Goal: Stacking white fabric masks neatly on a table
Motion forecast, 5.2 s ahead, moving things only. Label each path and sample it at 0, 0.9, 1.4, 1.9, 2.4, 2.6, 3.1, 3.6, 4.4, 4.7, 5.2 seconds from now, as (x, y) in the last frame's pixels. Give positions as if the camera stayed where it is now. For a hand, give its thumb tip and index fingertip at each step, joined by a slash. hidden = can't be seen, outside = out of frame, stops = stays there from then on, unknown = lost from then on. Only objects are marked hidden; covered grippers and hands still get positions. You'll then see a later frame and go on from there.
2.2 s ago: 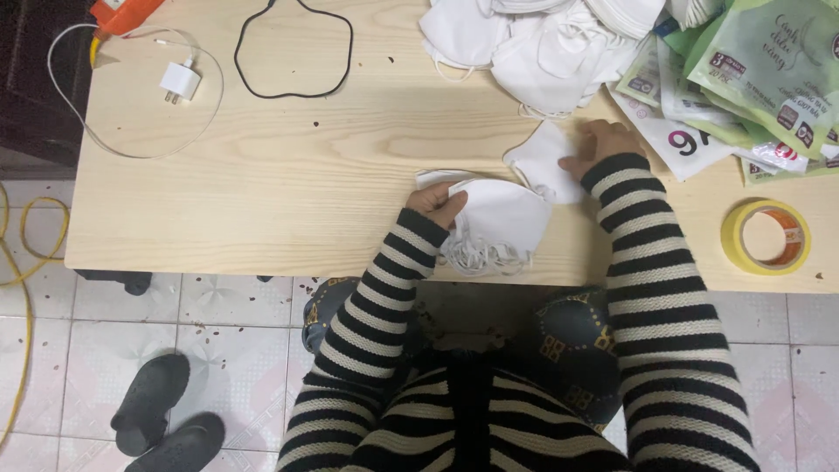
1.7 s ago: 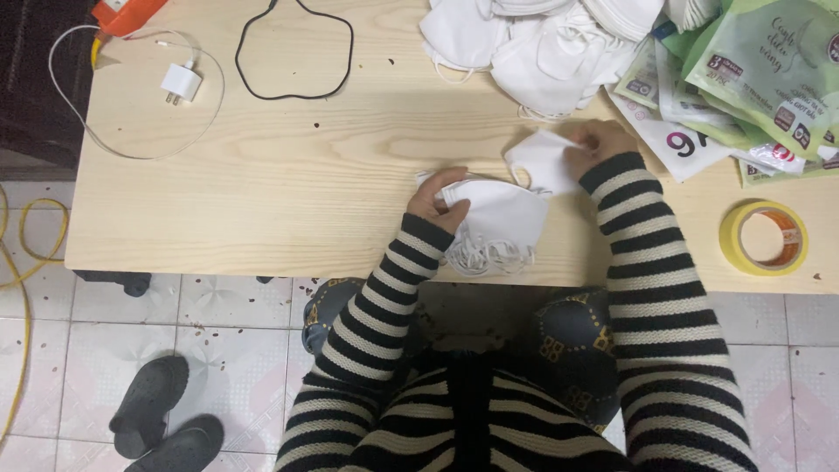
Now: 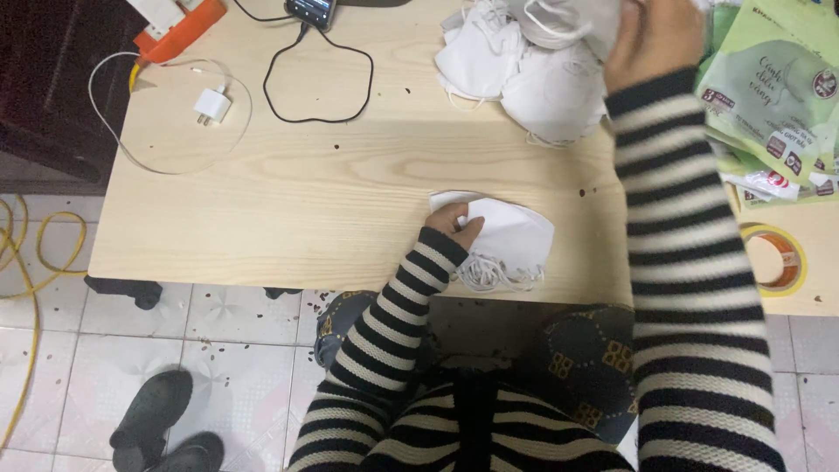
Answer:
small stack of white masks: (509, 231) (511, 227) (503, 198) (491, 196) (504, 210) (506, 211) (499, 196) (460, 164) (506, 206) (482, 173) (464, 167)
few white fabric masks: hidden (576, 177) (569, 151) stops
white fabric mask: hidden hidden (558, 167) (576, 153) (512, 216) (512, 216) (500, 193) hidden hidden hidden hidden
white fabric mask: hidden hidden hidden hidden hidden hidden (559, 165) (563, 146) (509, 206) (482, 173) hidden
left hand: (480, 216)/(457, 229) (476, 205)/(478, 197) (469, 170)/(473, 156) (459, 168)/(464, 165) (482, 173)/(495, 183) (484, 177)/(493, 188) (450, 165)/(455, 177) (432, 154)/(442, 155) (478, 185)/(484, 164) (444, 163)/(448, 144) (415, 158)/(421, 153)

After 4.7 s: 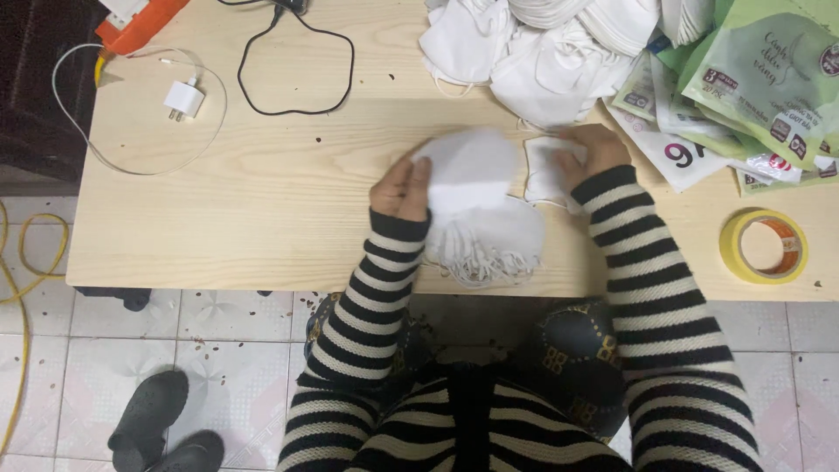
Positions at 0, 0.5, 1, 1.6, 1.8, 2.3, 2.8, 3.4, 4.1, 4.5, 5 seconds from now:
thick stack of white masks: (493, 243) (493, 243) (493, 243) (493, 243) (493, 243) (493, 243) (493, 243) (493, 243) (468, 228) (530, 130) (528, 123)
small stack of white masks: (467, 170) (450, 161) (460, 176) (493, 207) (494, 205) (469, 176) (467, 186) (489, 202) (399, 139) (445, 172) (476, 194)
few white fabric masks: (548, 170) (548, 170) (548, 170) (548, 170) (549, 170) (551, 170) (528, 201) (488, 204) hidden hidden hidden
white fabric mask: hidden (548, 169) (543, 161) (500, 210) (499, 206) hidden hidden hidden hidden hidden hidden
left hand: (426, 161)/(430, 140) (398, 153)/(405, 147) (428, 159)/(432, 140) (462, 183)/(468, 160) (460, 179)/(463, 156) (419, 158)/(422, 151) (445, 160)/(449, 149) (456, 181)/(455, 168) (351, 138)/(349, 128) (407, 159)/(406, 151) (448, 166)/(448, 158)
right hand: (551, 151)/(558, 134) (562, 160)/(565, 138) (572, 130)/(584, 126) (505, 176)/(505, 169) (514, 160)/(514, 153) (553, 167)/(567, 135) (535, 171)/(542, 166) (502, 175)/(510, 169) (469, 232)/(473, 182) (552, 135)/(576, 89) (552, 137)/(575, 99)

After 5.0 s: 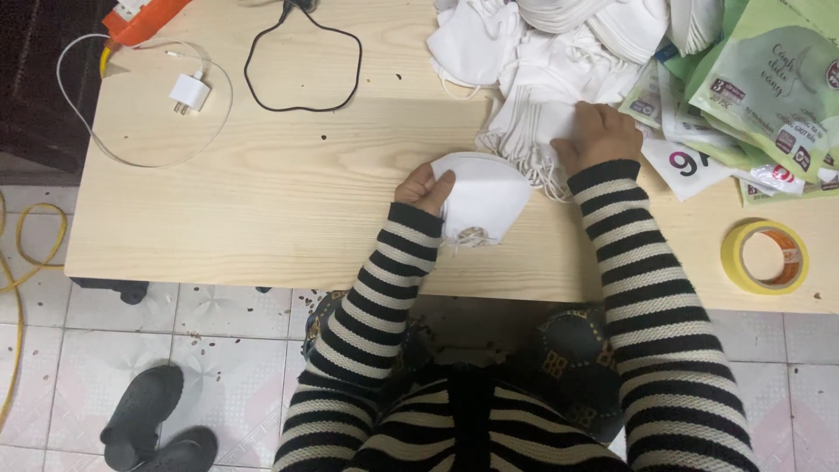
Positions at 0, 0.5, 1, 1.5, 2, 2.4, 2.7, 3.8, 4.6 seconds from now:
small stack of white masks: (480, 197) (475, 195) (492, 208) (494, 209) (493, 208) (476, 201) (489, 206) stops
white fabric mask: (556, 128) (549, 168) (497, 210) (497, 210) hidden hidden hidden hidden hidden
white fabric mask: hidden hidden hidden hidden (558, 137) (549, 167) (500, 208) hidden hidden
left hand: (454, 168)/(453, 161) (451, 168)/(455, 163) (469, 173)/(473, 166) (467, 181)/(472, 181) (465, 176)/(470, 172) (456, 171)/(462, 167) (460, 171)/(467, 165) stops
right hand: (557, 143)/(581, 105) (551, 146)/(568, 135) (497, 178)/(504, 170) (503, 164)/(511, 151) (565, 150)/(581, 131) (554, 153)/(571, 142) (502, 184)/(509, 179) (563, 152)/(587, 120) (557, 152)/(584, 119)

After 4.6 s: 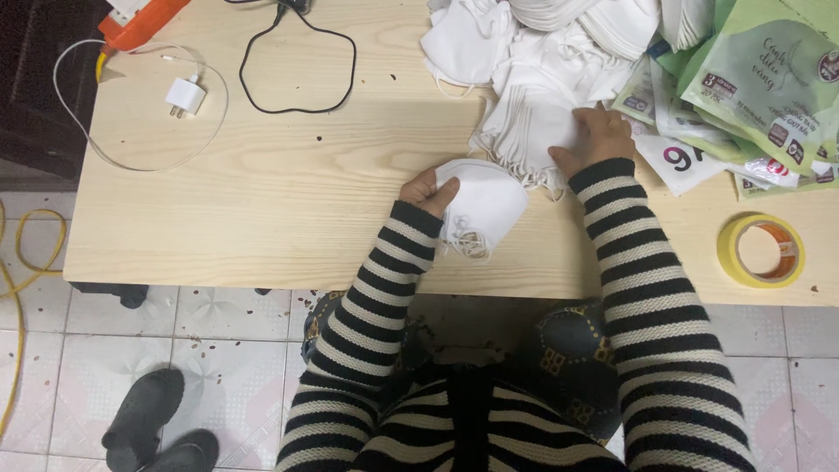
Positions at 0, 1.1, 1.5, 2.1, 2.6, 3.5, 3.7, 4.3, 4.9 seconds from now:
small stack of white masks: (481, 203) (464, 199) (485, 206) (488, 209) (481, 201) (485, 204) (482, 202) (472, 203) (479, 204)
white fabric mask: (551, 131) (516, 191) (494, 206) (490, 209) hidden hidden hidden hidden hidden
white fabric mask: hidden hidden hidden hidden hidden hidden hidden (548, 147) (485, 198)
left hand: (458, 171)/(460, 164) (453, 170)/(456, 162) (459, 173)/(465, 165) (467, 175)/(472, 176) (461, 186)/(446, 136) (456, 191)/(466, 172) (456, 189)/(463, 170) (454, 176)/(457, 170) (451, 170)/(454, 169)
right hand: (552, 149)/(578, 115) (514, 175)/(530, 165) (488, 186)/(502, 181) (481, 191)/(495, 180) (483, 198)/(494, 165) (597, 170)/(593, 166) (557, 146)/(591, 99) (574, 125)/(584, 121) (499, 177)/(506, 171)

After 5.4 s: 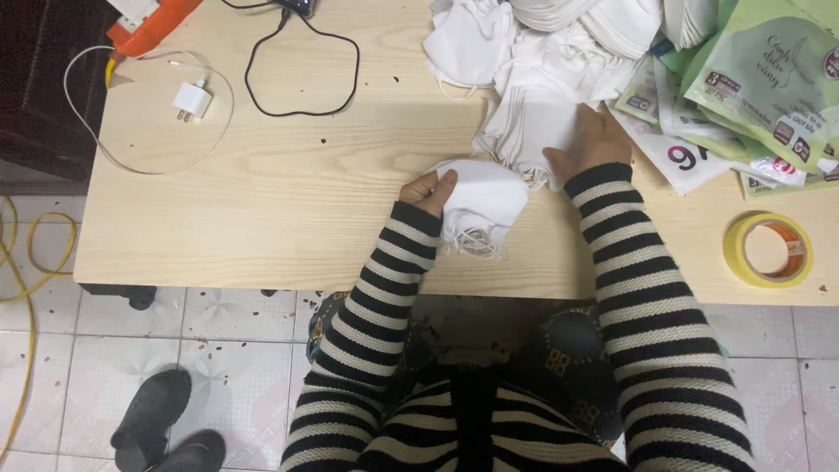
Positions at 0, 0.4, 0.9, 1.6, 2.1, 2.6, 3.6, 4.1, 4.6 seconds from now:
white fabric mask: hidden (549, 135) (540, 157) (495, 208) hidden hidden hidden hidden hidden
white fabric mask: hidden hidden hidden hidden hidden (543, 137) (489, 196) hidden hidden
left hand: (451, 173)/(454, 169) (451, 173)/(455, 171) (452, 169)/(457, 168) (469, 176)/(476, 184) (459, 175)/(466, 177) (455, 176)/(460, 175) (456, 166)/(462, 165) stops
right hand: (545, 151)/(582, 108) (546, 154)/(576, 117) (551, 137)/(561, 131) (490, 187)/(499, 185) (552, 133)/(568, 113) (574, 124)/(582, 119) (500, 175)/(508, 169) (552, 146)/(577, 112) (554, 149)/(573, 117)

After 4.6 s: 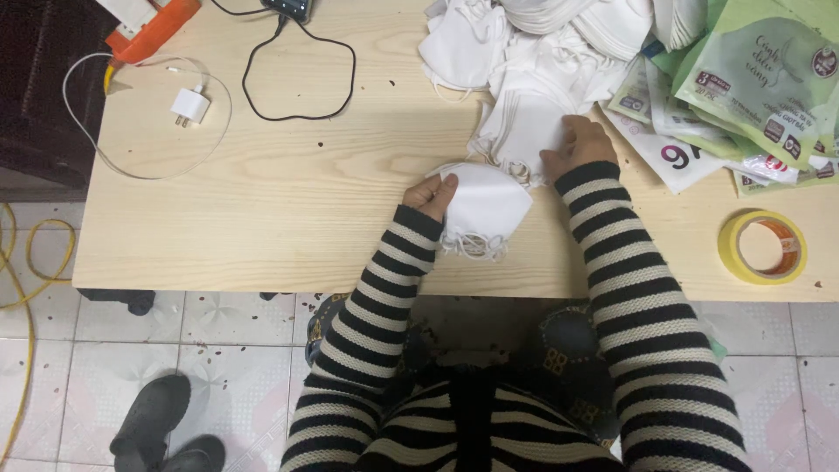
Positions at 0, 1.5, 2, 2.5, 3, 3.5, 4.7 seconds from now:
white fabric mask: (539, 131) (536, 136) (500, 195) (491, 204) hidden hidden hidden
white fabric mask: hidden hidden hidden hidden (536, 129) (534, 133) (492, 194)
right hand: (549, 152)/(568, 120) (571, 116)/(575, 115) (516, 169)/(521, 164) (498, 180)/(504, 173) (547, 142)/(570, 111) (568, 121)/(575, 117) (508, 169)/(513, 161)

